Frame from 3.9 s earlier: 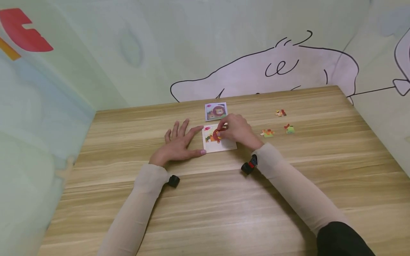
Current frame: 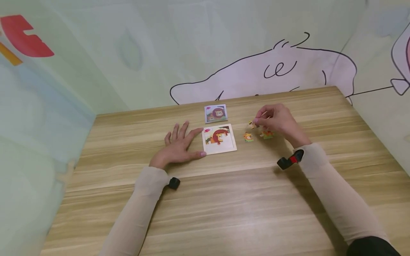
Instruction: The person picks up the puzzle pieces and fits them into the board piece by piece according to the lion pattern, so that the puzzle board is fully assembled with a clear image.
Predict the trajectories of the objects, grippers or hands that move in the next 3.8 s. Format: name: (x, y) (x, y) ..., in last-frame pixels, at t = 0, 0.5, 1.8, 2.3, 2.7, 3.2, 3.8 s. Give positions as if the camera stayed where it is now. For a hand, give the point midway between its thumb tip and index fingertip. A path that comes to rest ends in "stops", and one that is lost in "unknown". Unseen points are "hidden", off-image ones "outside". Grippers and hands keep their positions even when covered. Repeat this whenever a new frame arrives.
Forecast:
yellow and brown lion face puzzle piece: (254, 124) (240, 130) (227, 137) stops
right hand: (247, 122) (235, 127) (221, 134) (221, 134) (221, 133) (222, 131) (237, 134)

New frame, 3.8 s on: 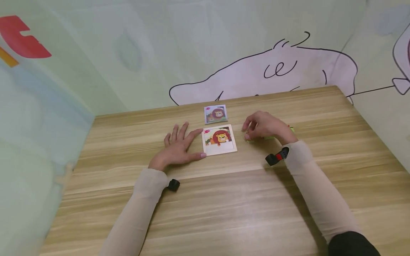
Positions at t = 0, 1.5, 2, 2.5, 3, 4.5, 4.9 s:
orange lion cub puzzle piece: (248, 137) (225, 141) (216, 144) (211, 146) stops
right hand: (237, 135) (218, 138) (209, 141) (203, 144) stops

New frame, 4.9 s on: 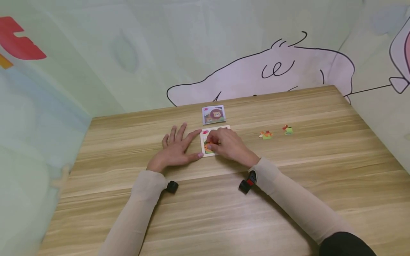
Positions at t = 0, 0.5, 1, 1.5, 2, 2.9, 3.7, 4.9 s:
orange and green puzzle piece: (266, 134) (266, 134) (266, 134) (266, 134) (266, 134) (265, 134) (252, 126) (222, 141)
right hand: (200, 145) (200, 145) (201, 142) (216, 128) (241, 126) (259, 134) (245, 124) (216, 139)

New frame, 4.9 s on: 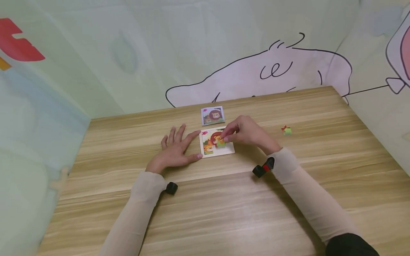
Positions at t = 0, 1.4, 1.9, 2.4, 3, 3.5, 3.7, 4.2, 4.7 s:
right hand: (215, 140) (211, 146) (212, 147) (212, 147) (232, 136) (265, 124) (272, 125) (276, 129) (275, 126)

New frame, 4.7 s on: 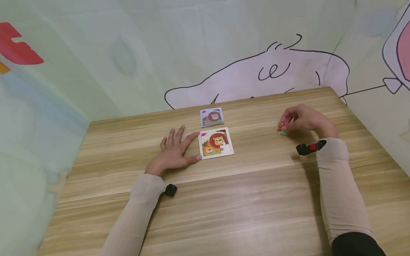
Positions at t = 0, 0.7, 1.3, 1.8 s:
green and red puzzle piece: (283, 129) (256, 126) (231, 140) (225, 145)
right hand: (273, 127) (246, 125) (224, 137) (217, 143)

